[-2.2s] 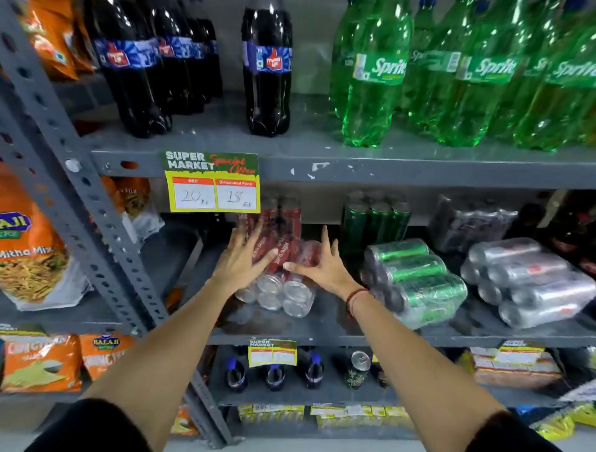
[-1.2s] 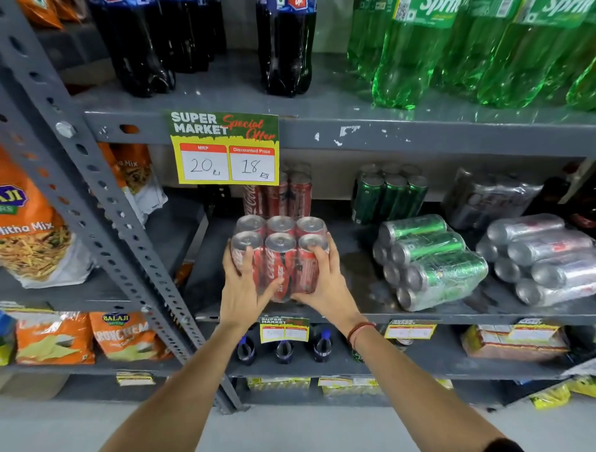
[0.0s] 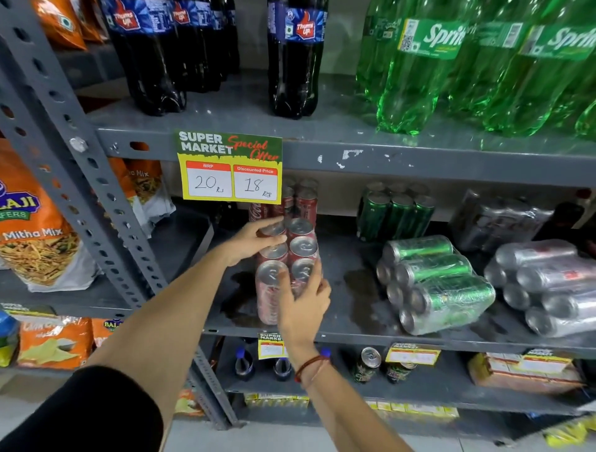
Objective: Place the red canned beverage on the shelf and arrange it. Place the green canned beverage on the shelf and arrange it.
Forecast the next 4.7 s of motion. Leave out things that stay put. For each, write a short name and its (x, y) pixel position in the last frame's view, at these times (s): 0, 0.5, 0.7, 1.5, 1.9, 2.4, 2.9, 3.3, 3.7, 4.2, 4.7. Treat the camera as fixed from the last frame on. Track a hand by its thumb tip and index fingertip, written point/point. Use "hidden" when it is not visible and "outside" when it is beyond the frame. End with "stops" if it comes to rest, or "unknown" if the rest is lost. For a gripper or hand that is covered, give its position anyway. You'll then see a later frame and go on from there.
shrink-wrapped six-pack of red Coca-Cola cans: (287, 268) (282, 268) (280, 267) (276, 256) (282, 261) (248, 262) stops
shrink-wrapped six-pack of green Sprite cans: (435, 284) (435, 284) (435, 284) (435, 284) (435, 284) (435, 284) (437, 290) (440, 269) (422, 269) (424, 272) (437, 267)
left hand: (287, 239)/(285, 216) (322, 272)/(275, 249) (317, 285)/(268, 254) (259, 277)/(260, 220) (257, 274)/(270, 225) (451, 257)/(433, 221) (480, 268)/(451, 246) (465, 245)/(435, 216) (428, 270)/(393, 244) (434, 254)/(391, 235) (436, 242)/(434, 228)
right hand: (281, 270)/(315, 258) (291, 225)/(298, 204) (279, 241)/(275, 224) (277, 252)/(302, 232) (314, 255)/(336, 233) (446, 273)/(497, 273) (441, 274)/(475, 283) (434, 276)/(470, 256) (420, 301)/(438, 271) (444, 263)/(441, 239) (440, 275)/(450, 258)

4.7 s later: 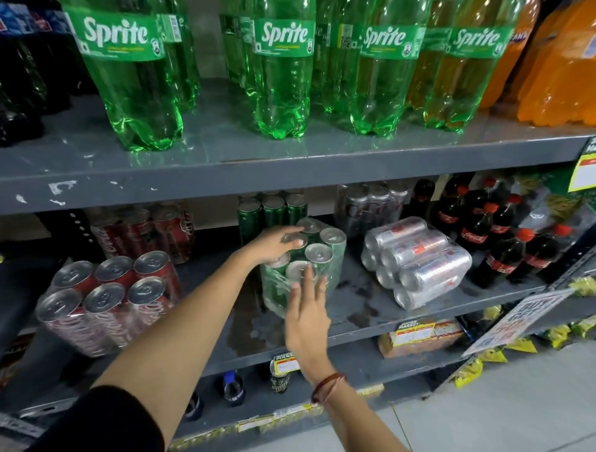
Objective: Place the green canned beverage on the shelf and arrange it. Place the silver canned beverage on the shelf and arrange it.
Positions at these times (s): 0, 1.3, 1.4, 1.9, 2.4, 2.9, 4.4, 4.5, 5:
shrink-wrapped six-pack of green Sprite cans: (303, 268) (287, 282) (285, 284) (290, 287) (290, 277) stops
shrink-wrapped six-pack of silver Diet Coke cans: (416, 262) (416, 262) (416, 262) (416, 262) (417, 262) (418, 267) (403, 257) stops
left hand: (301, 243)/(302, 228) (279, 300)/(262, 244) (277, 303)/(260, 245) (317, 269)/(286, 209) (425, 239)/(406, 209) (451, 232)/(421, 217) (426, 249)/(385, 226) (426, 248)/(385, 224) (394, 230)/(401, 218)
right hand: (291, 282)/(304, 259) (287, 297)/(314, 243) (285, 299)/(311, 244) (352, 249)/(376, 221) (436, 246)/(466, 245) (429, 247)/(459, 256) (426, 238)/(421, 220) (425, 241)/(421, 224) (425, 257)/(435, 241)

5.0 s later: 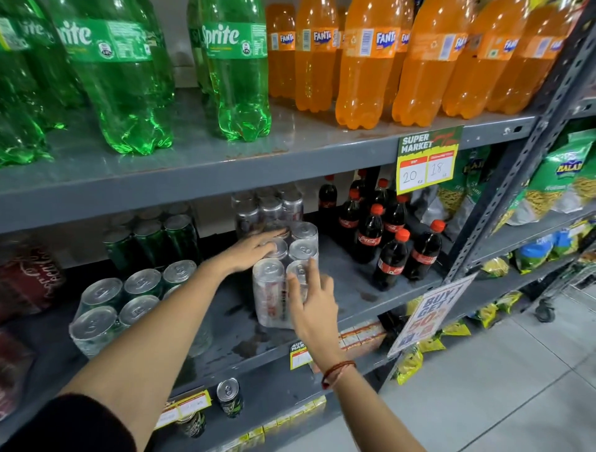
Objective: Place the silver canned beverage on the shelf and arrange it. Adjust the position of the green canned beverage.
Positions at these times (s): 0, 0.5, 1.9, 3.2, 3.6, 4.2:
shrink-wrapped six-pack of green Sprite cans: (140, 317) (140, 317) (140, 317) (140, 317) (142, 326) (148, 339)
shrink-wrapped six-pack of silver Diet Coke cans: (286, 274) (287, 275) (292, 277) (314, 281) stops
left hand: (275, 245)/(285, 230) (333, 279)/(268, 257) (290, 306)/(272, 243) (220, 318)/(190, 248) (139, 364)/(125, 275) (138, 373)/(124, 289)
right hand: (290, 275)/(309, 254) (282, 235)/(282, 216) (315, 293)/(307, 237) (235, 315)/(242, 239) (160, 354)/(150, 271) (169, 361)/(152, 285)

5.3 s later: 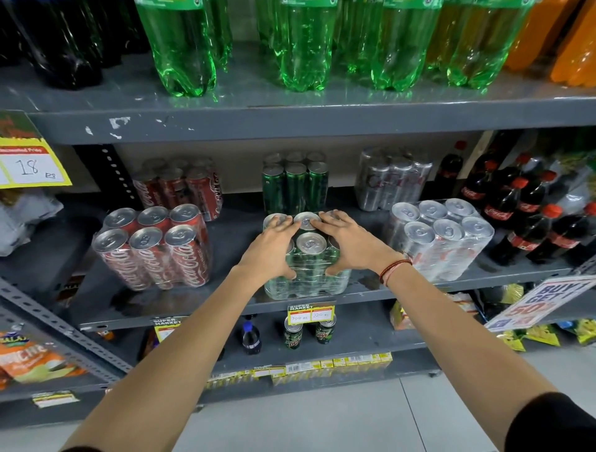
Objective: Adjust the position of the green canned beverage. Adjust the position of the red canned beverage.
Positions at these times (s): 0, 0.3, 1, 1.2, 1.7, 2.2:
shrink-wrapped six-pack of red Coca-Cola cans: (155, 246) (155, 246) (155, 246) (173, 249) (176, 252) (176, 266)
left hand: (296, 274)/(296, 214) (297, 275)/(296, 214) (165, 263)/(144, 202) (148, 271)/(141, 205) (150, 275)/(149, 209) (146, 297)/(148, 223)
right hand: (326, 274)/(315, 217) (327, 274)/(314, 217) (182, 269)/(189, 207) (164, 268)/(170, 205) (164, 275)/(165, 211) (166, 292)/(164, 225)

